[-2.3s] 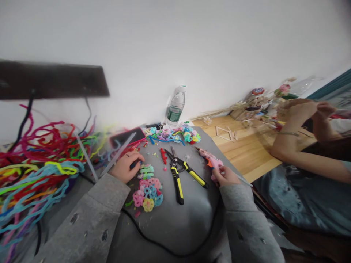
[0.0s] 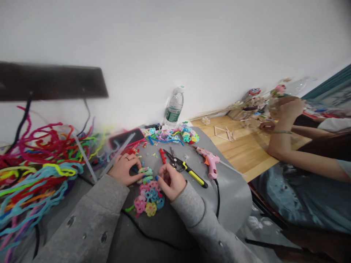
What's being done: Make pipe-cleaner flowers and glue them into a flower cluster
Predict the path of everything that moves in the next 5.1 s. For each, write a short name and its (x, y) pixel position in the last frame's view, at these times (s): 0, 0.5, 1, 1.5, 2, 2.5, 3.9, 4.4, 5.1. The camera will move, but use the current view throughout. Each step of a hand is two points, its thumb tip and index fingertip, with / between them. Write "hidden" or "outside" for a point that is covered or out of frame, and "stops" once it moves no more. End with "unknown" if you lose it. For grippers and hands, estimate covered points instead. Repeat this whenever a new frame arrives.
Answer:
left hand: (143, 174)/(140, 170) (145, 171)/(143, 169) (145, 167)/(145, 168) (146, 170)/(144, 169) (146, 169)/(145, 167) (146, 170)/(146, 167) (147, 170)/(146, 168) (147, 169)/(145, 165) (148, 169)/(148, 164)
right hand: (158, 179)/(160, 175) (151, 170)/(153, 170) stops

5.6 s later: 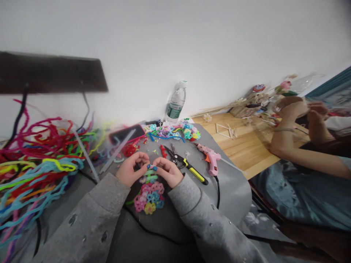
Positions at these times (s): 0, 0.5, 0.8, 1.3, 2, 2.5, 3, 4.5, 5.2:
right hand: (152, 168)/(154, 168) (152, 167)/(154, 168) (151, 167)/(154, 169) (152, 168)/(154, 169) (153, 168)/(155, 169) (153, 167)/(154, 168) (156, 162)/(156, 167) (154, 166)/(156, 168) (154, 163)/(158, 168)

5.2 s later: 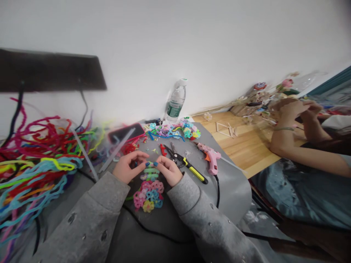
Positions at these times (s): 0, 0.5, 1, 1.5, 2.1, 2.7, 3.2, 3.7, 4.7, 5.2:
left hand: (146, 163)/(148, 157) (142, 158)/(144, 157) (141, 159)/(142, 157) (136, 156)/(139, 154) (130, 154)/(134, 153) (125, 154)/(129, 153) (127, 155)/(130, 155) (122, 154)/(126, 152) (106, 148)/(106, 149) (107, 148)/(103, 143)
right hand: (153, 162)/(157, 167) (155, 161)/(158, 162) (153, 166)/(156, 161) (153, 165)/(156, 160) (149, 164)/(153, 165) (152, 162)/(158, 170) (152, 161)/(157, 169) (153, 163)/(160, 172) stops

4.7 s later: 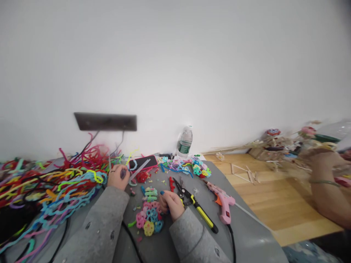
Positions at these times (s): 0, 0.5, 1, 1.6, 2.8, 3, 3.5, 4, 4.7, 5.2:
pastel pipe-cleaner flower cluster: (150, 213) (150, 213) (150, 213) (150, 213) (150, 213) (150, 213) (149, 212) (149, 205) (156, 188) (157, 188)
wavy yellow pipe cleaner: (129, 159) (129, 159) (131, 160) (142, 167) (148, 192) (143, 181) (139, 174) (139, 175) (140, 181) (140, 191)
left hand: (127, 171)/(127, 171) (128, 171)/(126, 167) (128, 173)/(128, 171) (132, 173)/(133, 174) (139, 189)/(142, 188) (136, 184)/(139, 181) (135, 179)/(137, 176) (137, 179)/(138, 177) (138, 181)/(139, 178) (142, 192)/(144, 189)
right hand: (162, 191)/(166, 204) (161, 191)/(166, 204) (162, 191)/(165, 203) (162, 190)/(163, 196) (160, 192)/(158, 190) (159, 192)/(159, 190) (153, 214)/(160, 201) (154, 215)/(160, 203) (159, 194)/(166, 186) (160, 193)/(163, 184)

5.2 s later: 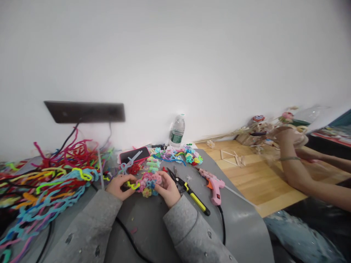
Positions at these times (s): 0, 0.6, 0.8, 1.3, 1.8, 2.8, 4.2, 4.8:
pastel pipe-cleaner flower cluster: (150, 180) (148, 181) (148, 181) (150, 178) (174, 145) (170, 153) stops
wavy yellow pipe cleaner: (131, 186) (125, 177) (125, 176) (126, 177) (128, 176) (129, 177) (143, 184) (141, 175)
left hand: (134, 186)/(136, 182) (131, 177)/(135, 178) (129, 175)/(133, 174) (129, 176)/(134, 175) (131, 175)/(134, 177) (131, 176)/(134, 177) (134, 185)/(139, 182) (113, 175)/(117, 173)
right hand: (153, 185)/(156, 175) (156, 180)/(155, 175) (156, 180)/(155, 175) (156, 180)/(157, 170) (178, 144)/(178, 141) (162, 159)/(166, 148) (151, 182)/(149, 184) (169, 174)/(168, 165)

